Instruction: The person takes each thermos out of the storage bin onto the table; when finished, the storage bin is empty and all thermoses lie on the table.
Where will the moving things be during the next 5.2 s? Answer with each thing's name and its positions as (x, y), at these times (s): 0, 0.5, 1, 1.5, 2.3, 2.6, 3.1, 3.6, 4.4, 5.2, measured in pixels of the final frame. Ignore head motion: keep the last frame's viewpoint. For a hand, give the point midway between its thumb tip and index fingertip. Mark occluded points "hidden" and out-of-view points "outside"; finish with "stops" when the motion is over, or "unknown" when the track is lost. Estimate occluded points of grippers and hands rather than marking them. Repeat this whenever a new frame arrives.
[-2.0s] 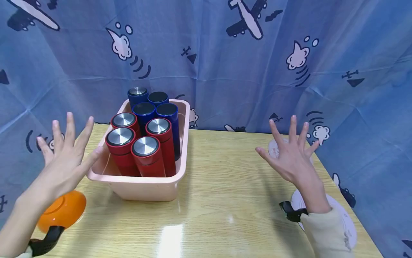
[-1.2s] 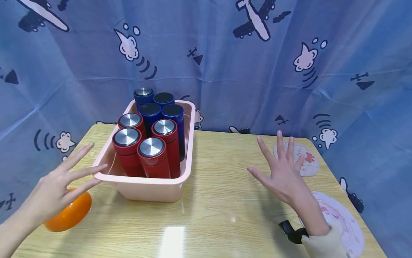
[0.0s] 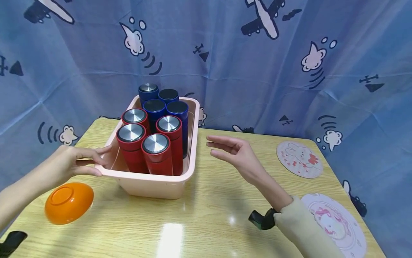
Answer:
red thermos with steel lid: (158, 158) (158, 158) (158, 158) (158, 158) (156, 163) (156, 164) (160, 162) (168, 148) (188, 125) (228, 121)
right hand: (217, 145) (190, 145) (184, 143) (175, 144) (167, 149) (163, 154) (165, 152) (172, 137) (199, 97) (243, 98)

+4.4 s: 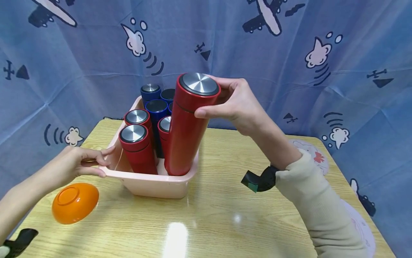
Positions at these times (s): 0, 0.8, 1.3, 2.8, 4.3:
red thermos with steel lid: (189, 125) (229, 120) (239, 135) (225, 131) (218, 125)
right hand: (200, 97) (244, 96) (254, 115) (239, 114) (234, 111)

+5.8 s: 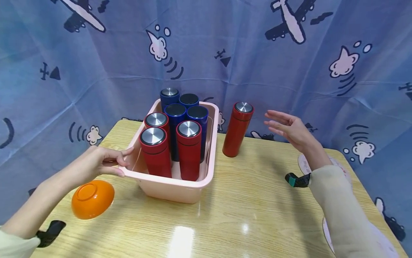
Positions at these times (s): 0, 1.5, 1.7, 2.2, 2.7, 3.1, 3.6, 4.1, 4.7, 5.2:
right hand: (274, 117) (233, 145) (224, 144) (215, 135) (209, 132) (206, 131) (202, 132) (198, 132) (192, 134) (193, 131)

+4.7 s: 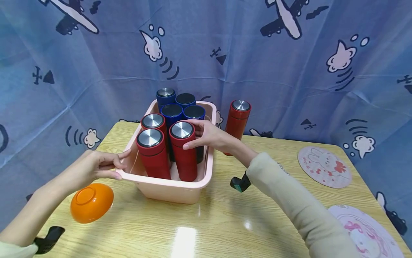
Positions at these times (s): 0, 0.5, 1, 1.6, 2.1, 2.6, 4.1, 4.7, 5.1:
red thermos with steel lid: (185, 152) (185, 150) (188, 145) (192, 135) (198, 124) (218, 111) (272, 145) (279, 147) (273, 142)
right hand: (189, 134) (190, 131) (193, 124) (201, 107) (210, 92) (236, 76) (288, 127) (296, 130) (290, 124)

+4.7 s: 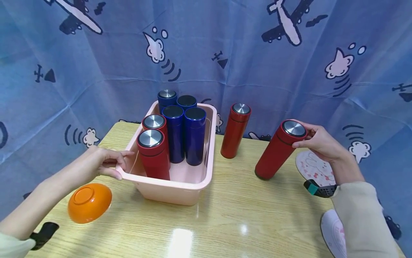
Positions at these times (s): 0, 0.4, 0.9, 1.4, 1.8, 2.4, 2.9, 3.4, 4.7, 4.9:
red thermos with steel lid: (278, 150) (269, 143) (267, 136) (261, 134) stops
right hand: (295, 134) (290, 128) (281, 122) (275, 119) (276, 118) (273, 125) (283, 122) (289, 137) (189, 154) (182, 149)

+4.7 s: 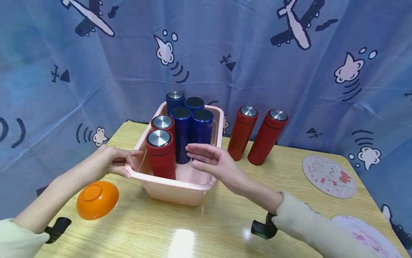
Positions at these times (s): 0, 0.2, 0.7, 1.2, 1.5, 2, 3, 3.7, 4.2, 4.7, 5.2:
red thermos with steel lid: (162, 156) (162, 156) (162, 156) (164, 158) (166, 159) (174, 159) (189, 151) (198, 141) (209, 124) (227, 123) (257, 130)
right hand: (197, 155) (190, 149) (180, 145) (177, 147) (175, 148) (177, 151) (193, 140) (203, 124) (216, 104) (236, 100) (268, 106)

